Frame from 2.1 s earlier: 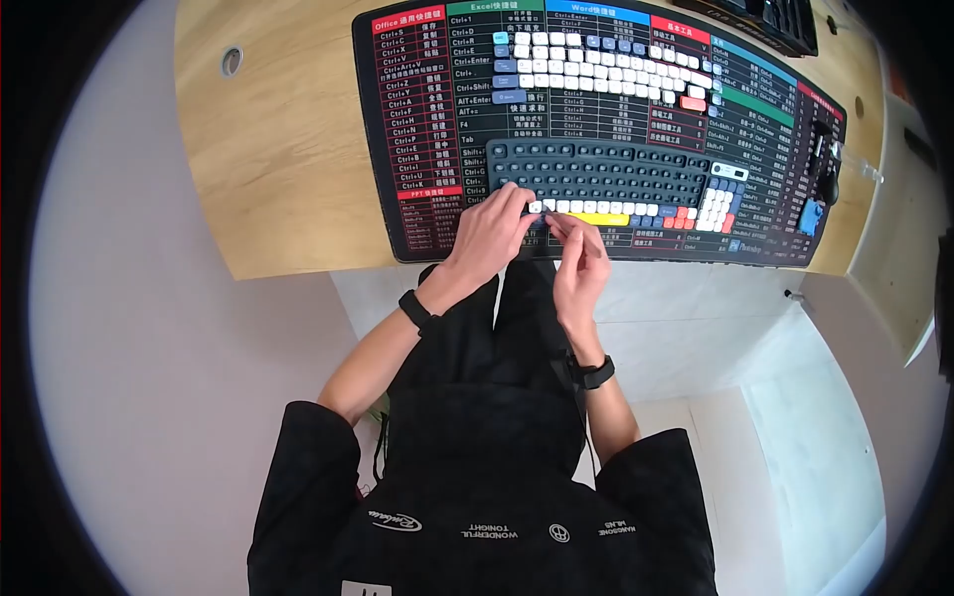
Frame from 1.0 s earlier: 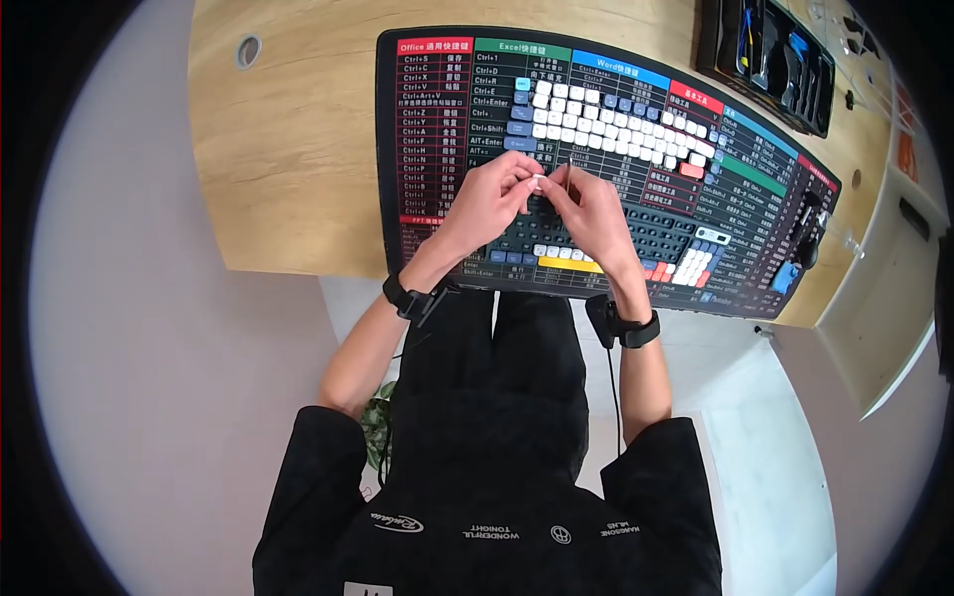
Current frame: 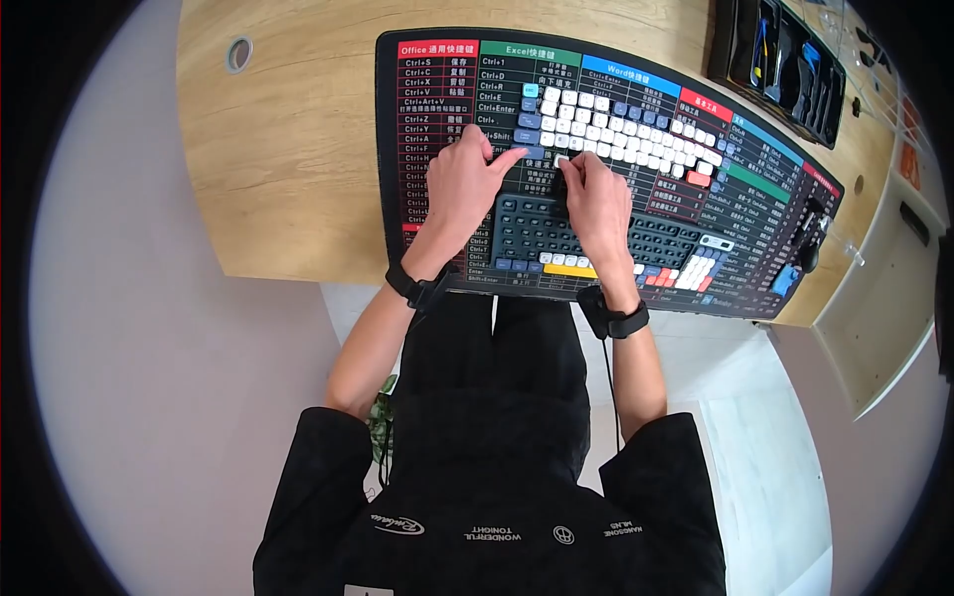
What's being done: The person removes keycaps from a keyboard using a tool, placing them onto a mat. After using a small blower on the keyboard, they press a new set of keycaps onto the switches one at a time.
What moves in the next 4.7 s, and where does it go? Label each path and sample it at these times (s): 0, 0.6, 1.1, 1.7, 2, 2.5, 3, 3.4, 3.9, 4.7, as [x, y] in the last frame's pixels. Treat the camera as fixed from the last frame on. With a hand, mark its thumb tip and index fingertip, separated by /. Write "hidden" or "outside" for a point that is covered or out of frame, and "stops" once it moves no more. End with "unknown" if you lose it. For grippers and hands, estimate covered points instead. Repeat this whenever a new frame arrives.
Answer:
thin metal prying tool: hidden hidden hidden [568, 304] [578, 291] [607, 263] [602, 185] hidden hidden [582, 298]
white keycap: [547, 258] [547, 258] [547, 258] [547, 258] [547, 259] [552, 250] [571, 188] [573, 163] stops
left hand: [524, 152]/[480, 159] [524, 152]/[481, 160] [506, 186]/[486, 194] [539, 269]/[540, 251] [543, 268]/[545, 254] [546, 260]/[542, 252] [551, 195]/[549, 182] [543, 184]/[528, 186] unknown

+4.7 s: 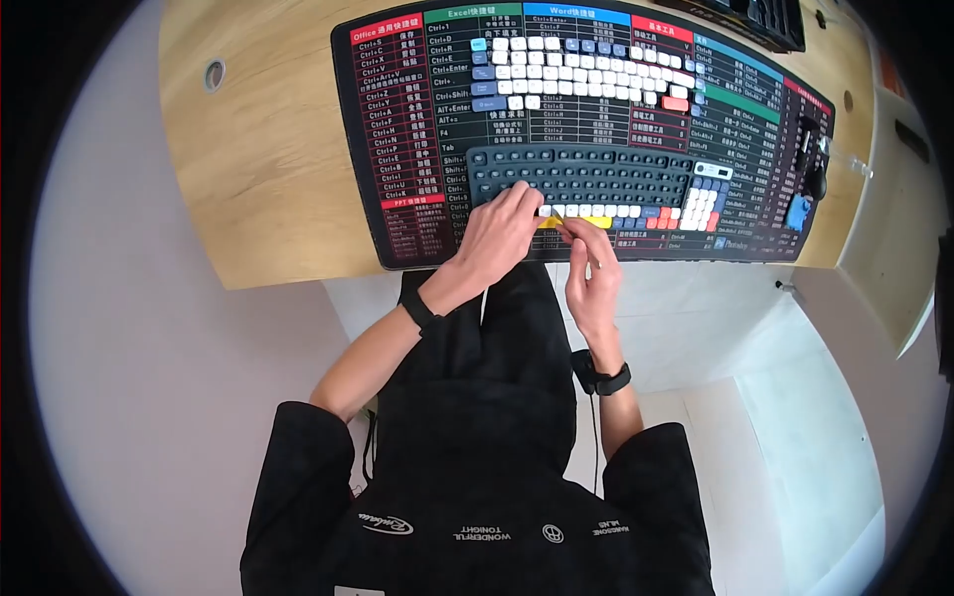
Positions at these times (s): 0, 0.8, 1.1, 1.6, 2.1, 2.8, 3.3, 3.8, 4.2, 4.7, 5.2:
thin metal prying tool: [574, 243] [604, 189] [597, 166] [586, 129] hidden hidden [619, 174] [583, 245] [610, 222] [613, 167] [600, 104]
white keycap: [546, 210] [545, 192] [552, 166] [556, 138] [554, 109] [548, 103] stops
white keycap: [559, 210] [559, 210] [559, 210] [559, 210] [559, 210] [559, 210] [559, 210] [559, 210] [558, 209] [565, 171] [578, 119]
left hand: [539, 219]/[536, 204] [543, 199]/[537, 191] [557, 173]/[557, 164] [546, 137]/[546, 132] [537, 143]/[538, 97] [532, 146]/[531, 109] [528, 202]/[540, 174] [552, 221]/[556, 200] [557, 219]/[555, 204] [562, 176]/[561, 166] [531, 124]/[539, 108]
right hand: [578, 237]/[569, 223] [597, 186]/[587, 193] [568, 161]/[577, 167] [560, 134]/[565, 149] [558, 106]/[567, 119] [552, 102]/[563, 116] [612, 161]/[597, 173] [580, 240]/[575, 222] [613, 215]/[586, 215] [590, 171]/[596, 180] [581, 116]/[591, 127]

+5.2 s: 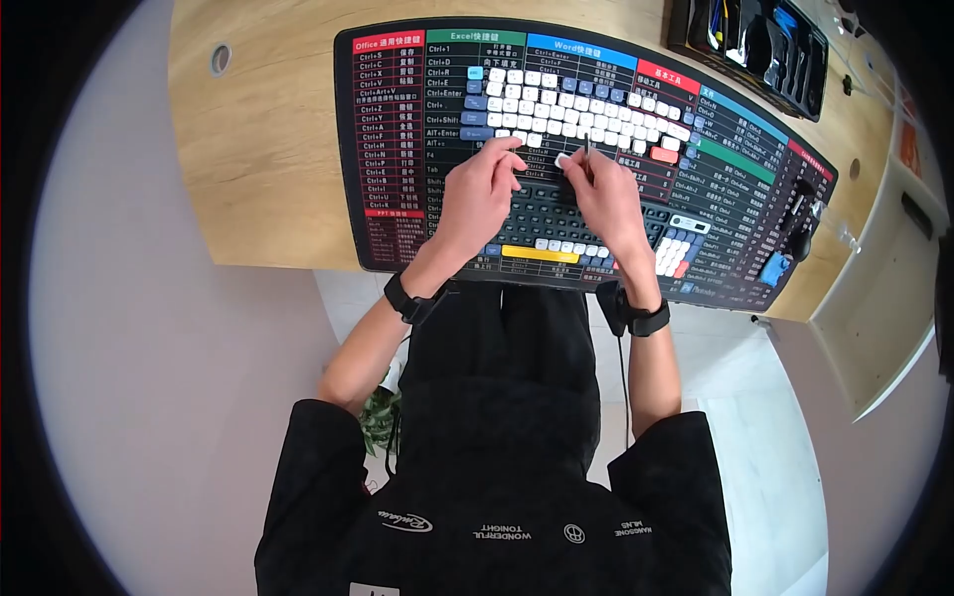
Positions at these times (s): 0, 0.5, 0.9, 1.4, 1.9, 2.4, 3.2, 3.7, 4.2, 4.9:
thin metal prying tool: [586, 150] [577, 135] [576, 133] [573, 208] [568, 282] [564, 286] [595, 206] [592, 152] stops
white keycap: [562, 161] [553, 146] stops
white keycap: [541, 243] [541, 243] [541, 243] [541, 243] [541, 243] [542, 244] [562, 197] [568, 151] stops
left hand: [512, 164]/[523, 148] [499, 182]/[508, 164] [501, 181]/[509, 166] [527, 217]/[529, 203] [537, 252]/[539, 235] [538, 253]/[541, 239] [558, 203]/[561, 192] [539, 180]/[540, 163] stops
right hand: [564, 161]/[572, 170] [556, 149]/[568, 156] [554, 143]/[564, 151] [601, 178]/[594, 191] [563, 279]/[558, 265] [560, 279]/[556, 263] [572, 204]/[578, 209] [572, 152]/[579, 162] stops

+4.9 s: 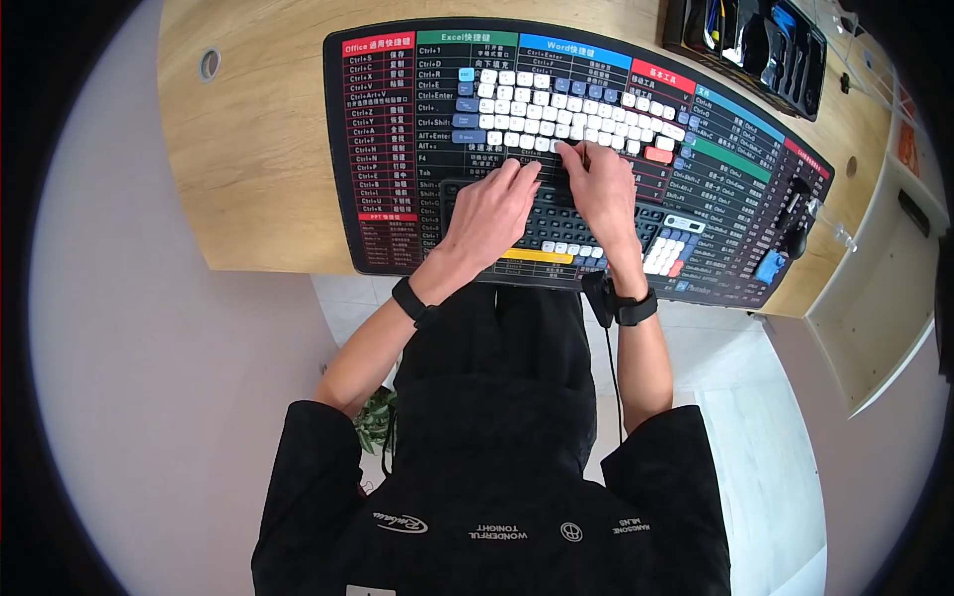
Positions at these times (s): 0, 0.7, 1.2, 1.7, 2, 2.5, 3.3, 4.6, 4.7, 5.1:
thin metal prying tool: [584, 148] [580, 280] [593, 266] [613, 221] [598, 194] [598, 153] [598, 151] [605, 269] [606, 267] [618, 231]
white keycap: [549, 246] [549, 246] [549, 247] [561, 220] [565, 198] [577, 152] stops
left hand: [534, 190]/[532, 170] [547, 257]/[546, 243] [545, 255]/[547, 243] [560, 233]/[560, 217] [563, 213]/[567, 193] [555, 192]/[555, 181] [548, 193]/[547, 184] [556, 258]/[560, 245] [556, 259]/[559, 247] [563, 242]/[560, 232]
right hand: [566, 147]/[574, 165] [577, 274]/[572, 263] [600, 260]/[573, 255] [594, 217]/[591, 221] [574, 197]/[580, 201] [581, 155]/[587, 162] [577, 150]/[587, 165] [616, 264]/[585, 257] [619, 259]/[588, 256] [606, 231]/[598, 240]

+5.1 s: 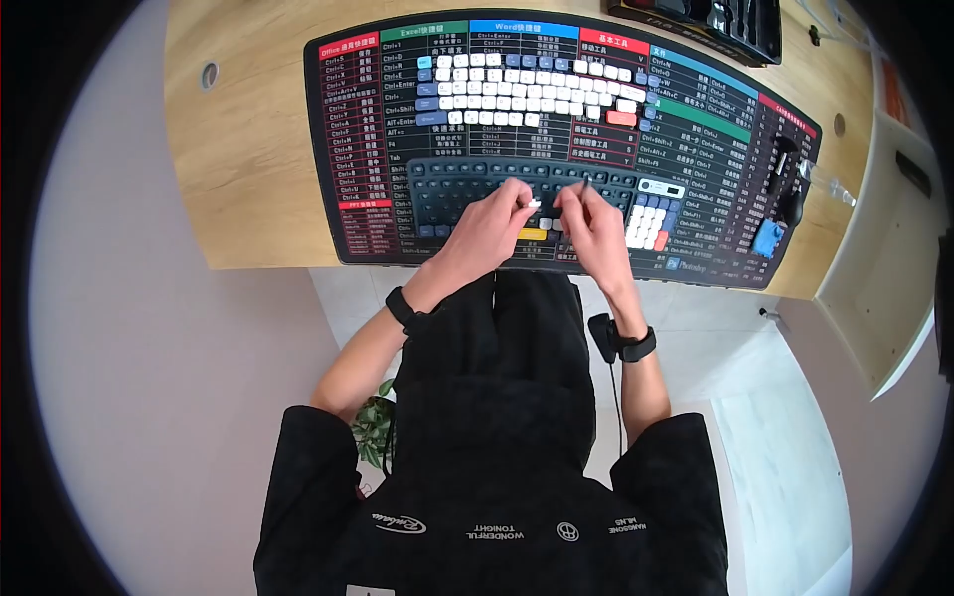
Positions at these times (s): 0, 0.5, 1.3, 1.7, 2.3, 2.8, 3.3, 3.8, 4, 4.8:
thin metal prying tool: [583, 192] [570, 151] [577, 121] [575, 120] [590, 245] [586, 247] [608, 209] [588, 158] [593, 122] [587, 121]
white keycap: [534, 204] [540, 160] [550, 123] stops
white keycap: [546, 223] [546, 223] [546, 223] [546, 223] [546, 223] [547, 224] [547, 206] [557, 164] [567, 131] [563, 125]
left hand: [528, 210]/[523, 200] [533, 160]/[540, 151] [513, 151]/[516, 147] [513, 151]/[516, 147] [540, 234]/[536, 216] [539, 233]/[541, 218] [544, 219]/[539, 202] [549, 183]/[551, 160] [537, 174]/[535, 156] [528, 169]/[524, 157]
right hand: [568, 192]/[564, 205] [548, 163]/[551, 175] [553, 126]/[561, 141] [552, 124]/[559, 140] [583, 232]/[569, 228] [585, 238]/[565, 230] [594, 204]/[578, 214] [564, 162]/[570, 173] [572, 130]/[577, 141] [567, 124]/[577, 137]

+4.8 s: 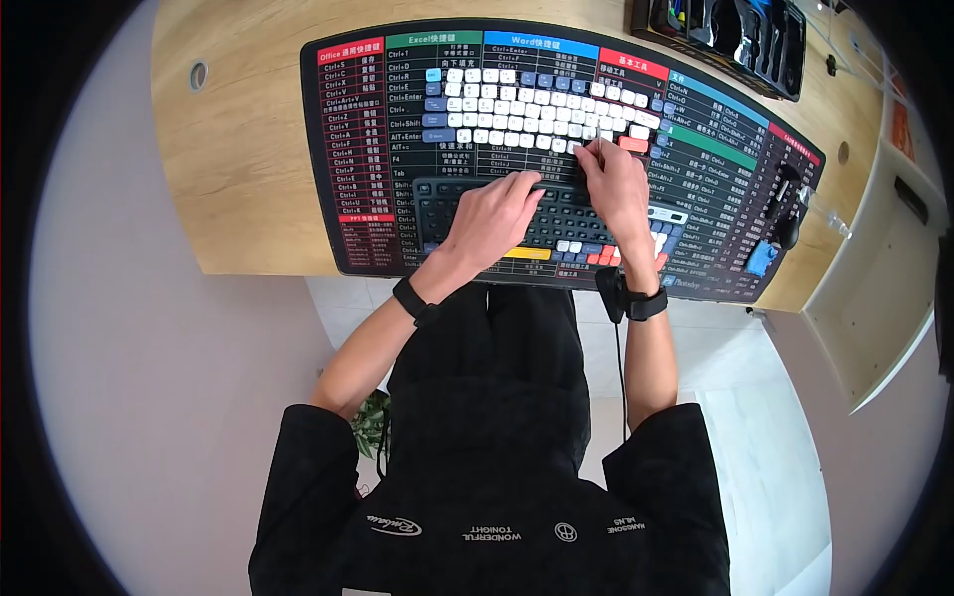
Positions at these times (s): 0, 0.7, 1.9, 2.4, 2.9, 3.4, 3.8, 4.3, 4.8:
thin metal prying tool: [599, 146] [608, 266] [620, 250] [601, 200] [616, 152] [615, 153] [613, 154] [637, 260] [596, 287]
white keycap: [563, 246] [563, 246] [566, 240] [575, 197] [591, 151] stops
left hand: [538, 196]/[535, 183] [560, 261]/[558, 242] [563, 247]/[559, 239] [563, 199]/[571, 189] [552, 187]/[575, 152] [540, 194]/[575, 148] [549, 201]/[568, 170] [570, 259]/[568, 237] [571, 254]/[572, 243]
right hand: [579, 149]/[587, 161] [613, 252]/[593, 251] [607, 242]/[597, 248] [577, 206]/[583, 212] [594, 152]/[597, 163] [592, 153]/[596, 167] [590, 152]/[595, 168] [642, 247]/[615, 247] [595, 279]/[593, 267]

